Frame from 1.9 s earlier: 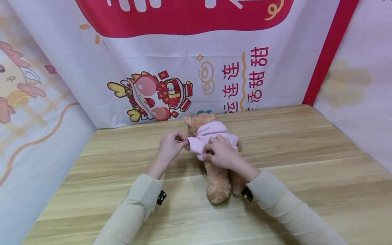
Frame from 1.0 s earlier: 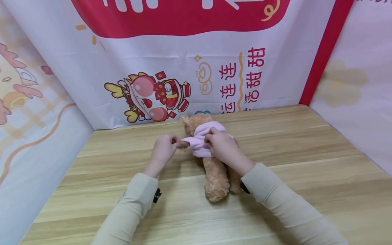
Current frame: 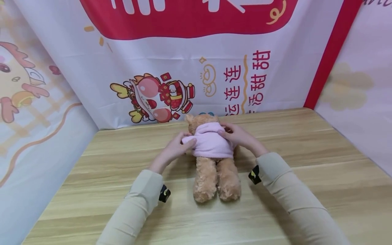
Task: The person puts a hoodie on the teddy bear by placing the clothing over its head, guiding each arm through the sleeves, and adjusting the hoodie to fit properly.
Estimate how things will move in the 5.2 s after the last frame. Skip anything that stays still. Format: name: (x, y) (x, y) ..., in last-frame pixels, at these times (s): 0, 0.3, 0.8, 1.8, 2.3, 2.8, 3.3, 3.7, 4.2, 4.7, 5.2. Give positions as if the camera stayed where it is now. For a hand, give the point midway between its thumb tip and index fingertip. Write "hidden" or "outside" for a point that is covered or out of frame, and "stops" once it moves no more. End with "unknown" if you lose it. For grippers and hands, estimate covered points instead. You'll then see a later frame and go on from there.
brown teddy bear: (213, 154) (212, 157) (209, 158) (204, 159) (205, 158) (202, 159) (200, 157) (207, 155) (225, 150) (212, 154) (199, 153)
small pink hoodie: (212, 141) (211, 144) (208, 143) (203, 144) (204, 145) (202, 146) (201, 144) (206, 139) (217, 135) (207, 145) (197, 142)
left hand: (191, 139) (192, 140) (189, 138) (186, 141) (198, 133) (192, 136) (197, 137) (199, 138) (205, 137) (194, 128) (181, 139)
right hand: (216, 128) (214, 126) (210, 125) (205, 129) (204, 133) (219, 144) (217, 142) (222, 132) (222, 122) (201, 130) (212, 147)

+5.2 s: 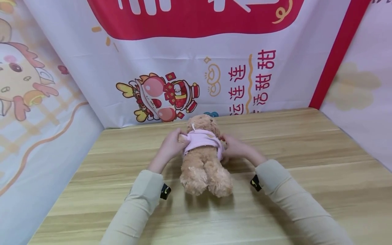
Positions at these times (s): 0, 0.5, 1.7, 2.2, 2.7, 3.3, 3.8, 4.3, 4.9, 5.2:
brown teddy bear: (203, 152) (202, 151) (216, 147) stops
small pink hoodie: (202, 141) (201, 139) (212, 133) (212, 138) stops
left hand: (186, 138) (184, 137) (203, 139) (202, 145) (201, 141) (190, 140) (189, 142) (189, 141) stops
right hand: (216, 146) (217, 148) (223, 138) (227, 140) (227, 139) (227, 136) (231, 136) stops

